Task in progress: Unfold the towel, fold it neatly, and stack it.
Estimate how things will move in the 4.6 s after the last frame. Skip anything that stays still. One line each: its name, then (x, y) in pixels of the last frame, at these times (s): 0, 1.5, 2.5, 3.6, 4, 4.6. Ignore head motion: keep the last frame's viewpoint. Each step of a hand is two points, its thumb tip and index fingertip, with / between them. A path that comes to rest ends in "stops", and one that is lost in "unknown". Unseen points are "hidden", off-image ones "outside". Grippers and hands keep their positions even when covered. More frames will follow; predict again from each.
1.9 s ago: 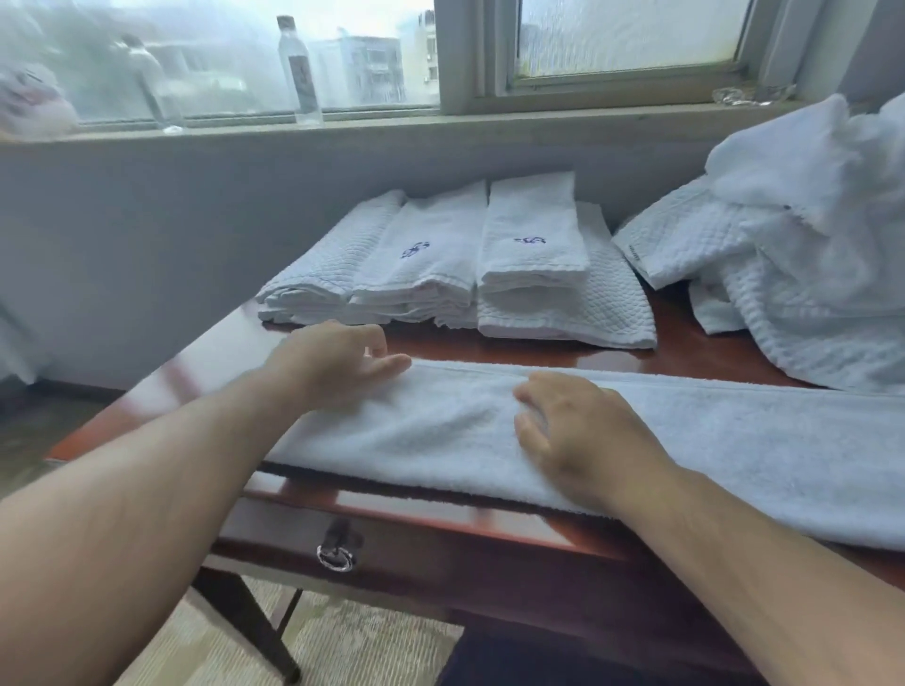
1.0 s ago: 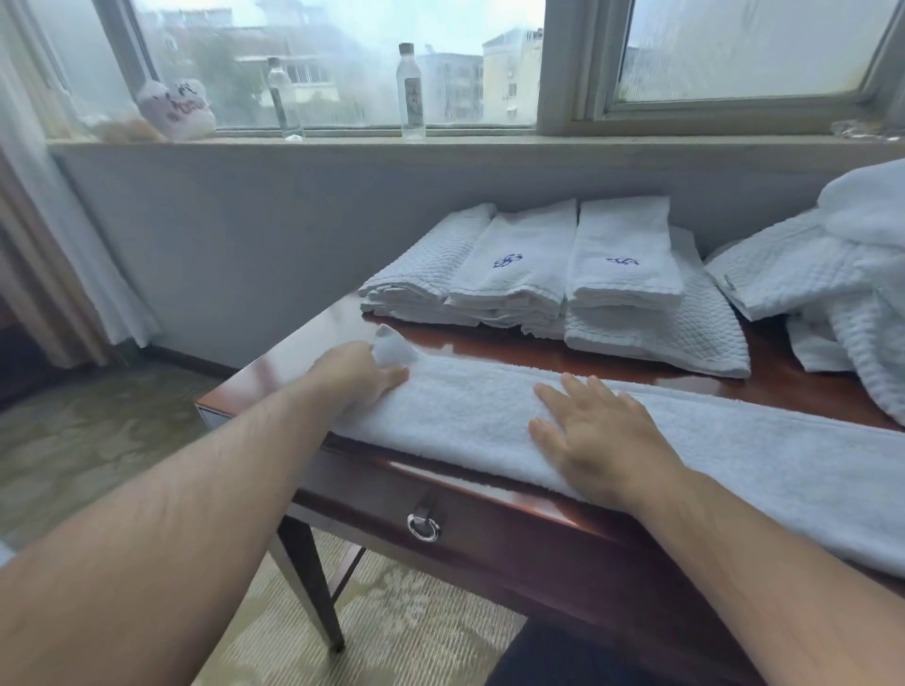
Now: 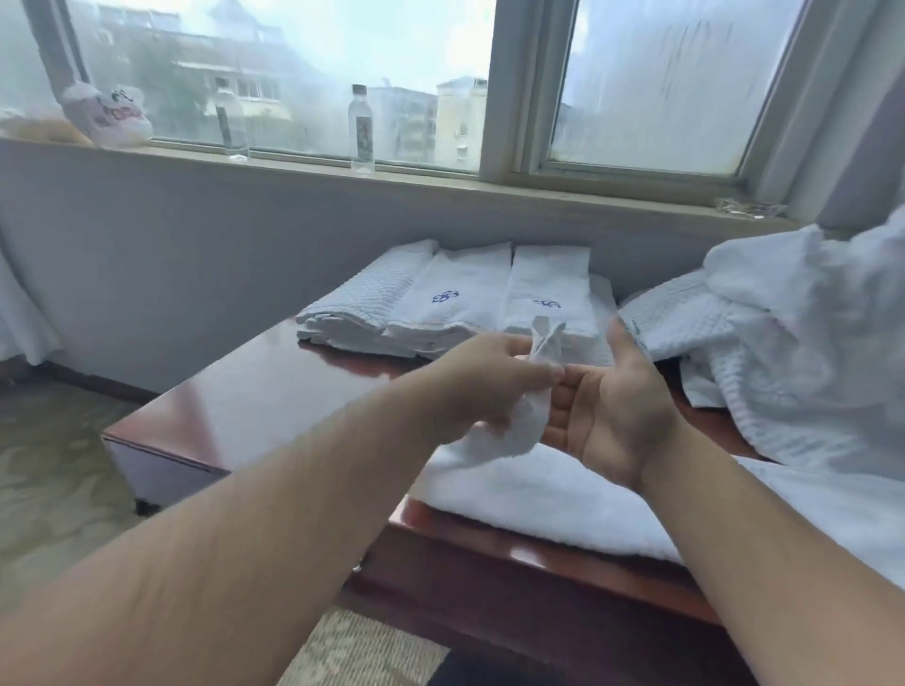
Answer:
white hand towel with red flower logo: (580, 495) (816, 525) (752, 529) (454, 239) (415, 255) (377, 246)
left hand: (554, 372)/(557, 379) (736, 503)/(708, 444) (629, 463)/(591, 463) (413, 309)/(422, 279) (366, 297)/(383, 319) (337, 232)/(349, 253)
right hand: (602, 318)/(508, 376) outside (822, 511)/(827, 478) (492, 154)/(494, 153) (453, 169)/(457, 169) (413, 174)/(419, 179)

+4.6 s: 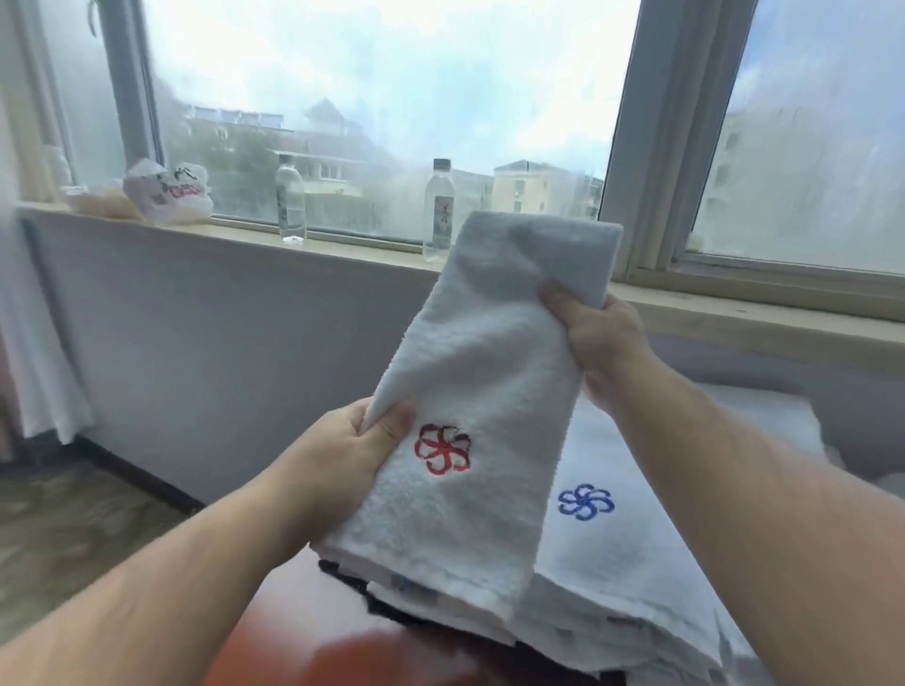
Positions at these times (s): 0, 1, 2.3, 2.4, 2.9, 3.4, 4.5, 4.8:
white hand towel with red flower logo: (478, 410) (470, 437) (665, 417) stops
left hand: (412, 397)/(429, 424) (494, 466)/(438, 419) (685, 656)/(629, 563) outside/(789, 647) unknown
right hand: (538, 284)/(542, 289) (493, 366)/(492, 354) outside outside unknown

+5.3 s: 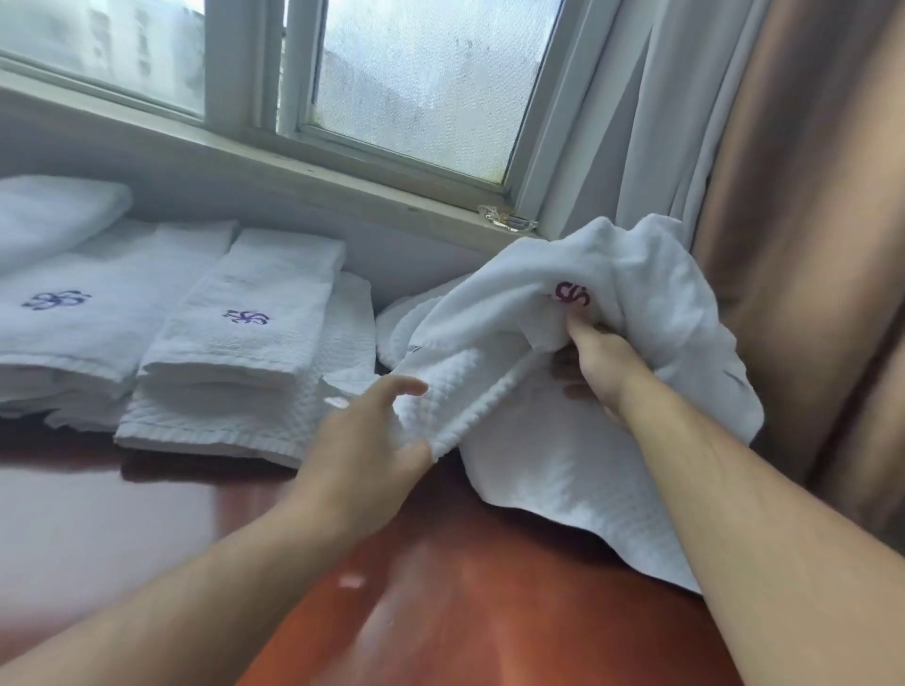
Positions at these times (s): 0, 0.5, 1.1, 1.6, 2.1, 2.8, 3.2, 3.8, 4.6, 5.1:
white waffle-textured towel: (460, 389) (380, 411) (490, 402) (392, 443) (403, 513) (479, 472) (468, 463) (480, 560) (460, 553) (517, 595)
crumpled white towel with red logo: (601, 297) (601, 316) (549, 271) (578, 301) (550, 279) (537, 287) (542, 288) (552, 341) stops
left hand: (423, 440)/(431, 387) (460, 407)/(472, 376) (455, 433)/(463, 435) (505, 404)/(528, 383) (494, 441)/(505, 426) (519, 396)/(511, 401) (516, 348)/(513, 368) (488, 463)/(498, 466) (521, 389)/(530, 328) (472, 632)/(435, 419)
right hand: (568, 296)/(545, 345) (581, 370)/(605, 372) (592, 261)/(584, 265) (693, 325)/(666, 317) (619, 240)/(581, 265) (646, 272)/(624, 280) (674, 277)/(637, 313) (544, 464)/(561, 488) (487, 464)/(477, 465) unknown

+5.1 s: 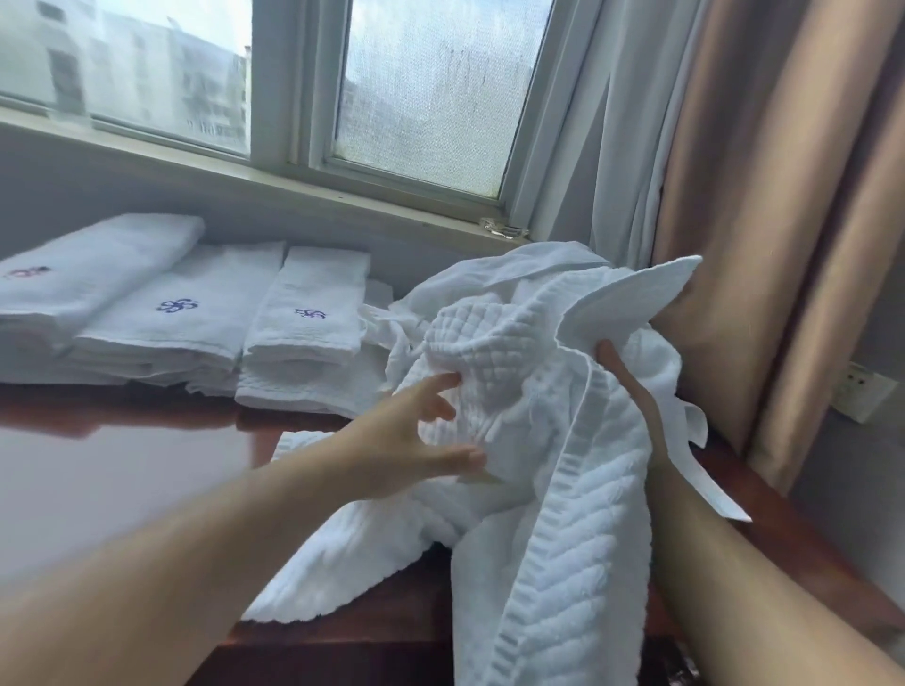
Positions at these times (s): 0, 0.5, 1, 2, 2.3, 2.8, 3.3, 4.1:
white waffle-textured towel: (516, 474) (483, 463) (482, 488) (427, 540) (414, 542) (332, 562) (423, 581) (355, 599)
left hand: (488, 465)/(458, 368) (412, 365)/(417, 384) (439, 380)/(449, 332) (348, 478)/(333, 485) (298, 609)/(351, 482) (286, 507)/(273, 449) (435, 505)/(405, 444) (337, 505)/(321, 468)

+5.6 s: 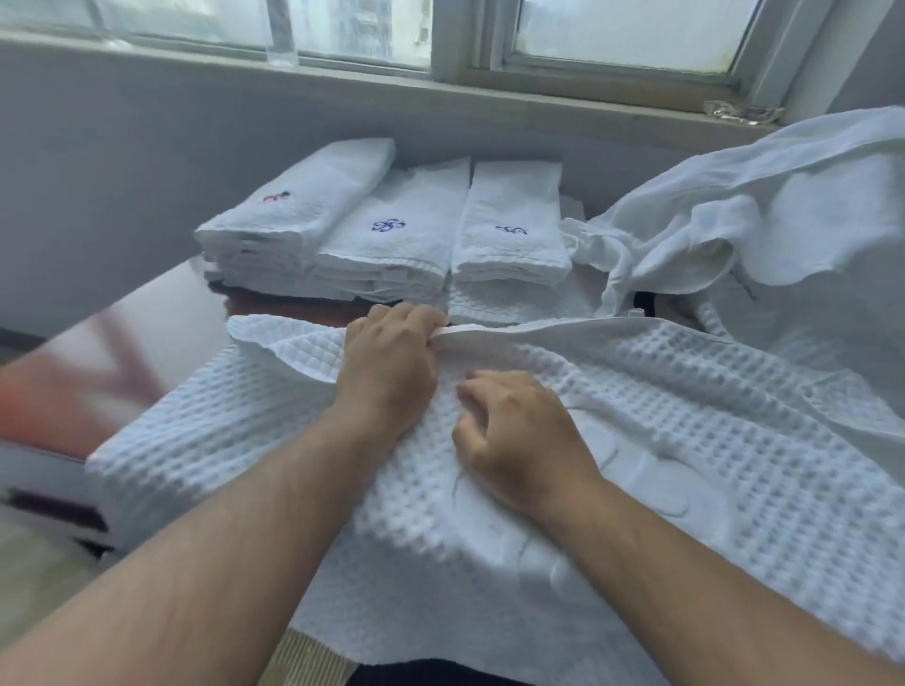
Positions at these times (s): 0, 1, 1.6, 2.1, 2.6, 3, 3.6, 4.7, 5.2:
white waffle-textured towel: (552, 495) (544, 500) (545, 502) (551, 501) (567, 502) (571, 506) (569, 501) (566, 493) (555, 481)
left hand: (421, 342)/(439, 319) (284, 380)/(309, 318) (593, 373)/(602, 332) (658, 414)/(657, 412) (662, 398)/(673, 377) (620, 389)/(638, 346) (643, 382)/(649, 380) (829, 524)/(814, 455) (803, 482)/(810, 441)
right hand: (465, 419)/(462, 410) (417, 445)/(397, 399) (764, 425)/(785, 478) (807, 416)/(797, 439) outside outside outside outside outside

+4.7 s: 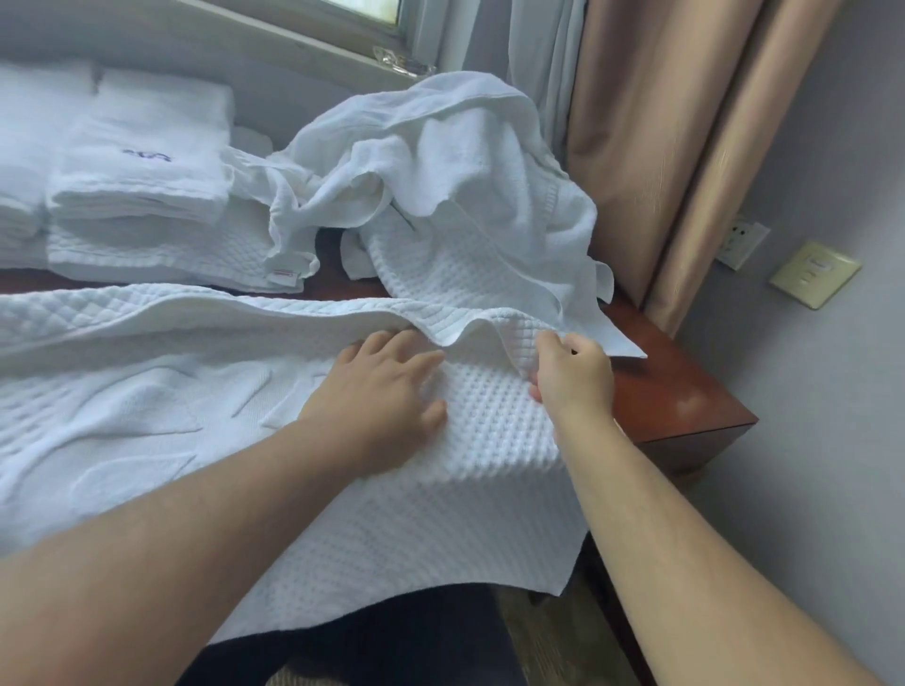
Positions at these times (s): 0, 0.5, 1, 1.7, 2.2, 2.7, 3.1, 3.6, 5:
white waffle-textured towel: (240, 438) (228, 431) (261, 439) (269, 452) (264, 463) (212, 477) (206, 473) (164, 478) (132, 479)
left hand: (445, 395)/(444, 347) (428, 368)/(434, 336) (373, 356)/(388, 339) (402, 386)/(381, 398) (411, 406)/(396, 422) (227, 415)/(278, 344) outside outside outside
right hand: (544, 342)/(540, 361) (527, 318)/(527, 300) (620, 347)/(616, 326) (588, 380)/(574, 362) (580, 381)/(556, 393) (448, 362)/(484, 338) (51, 473)/(72, 392) (73, 467)/(90, 466) outside

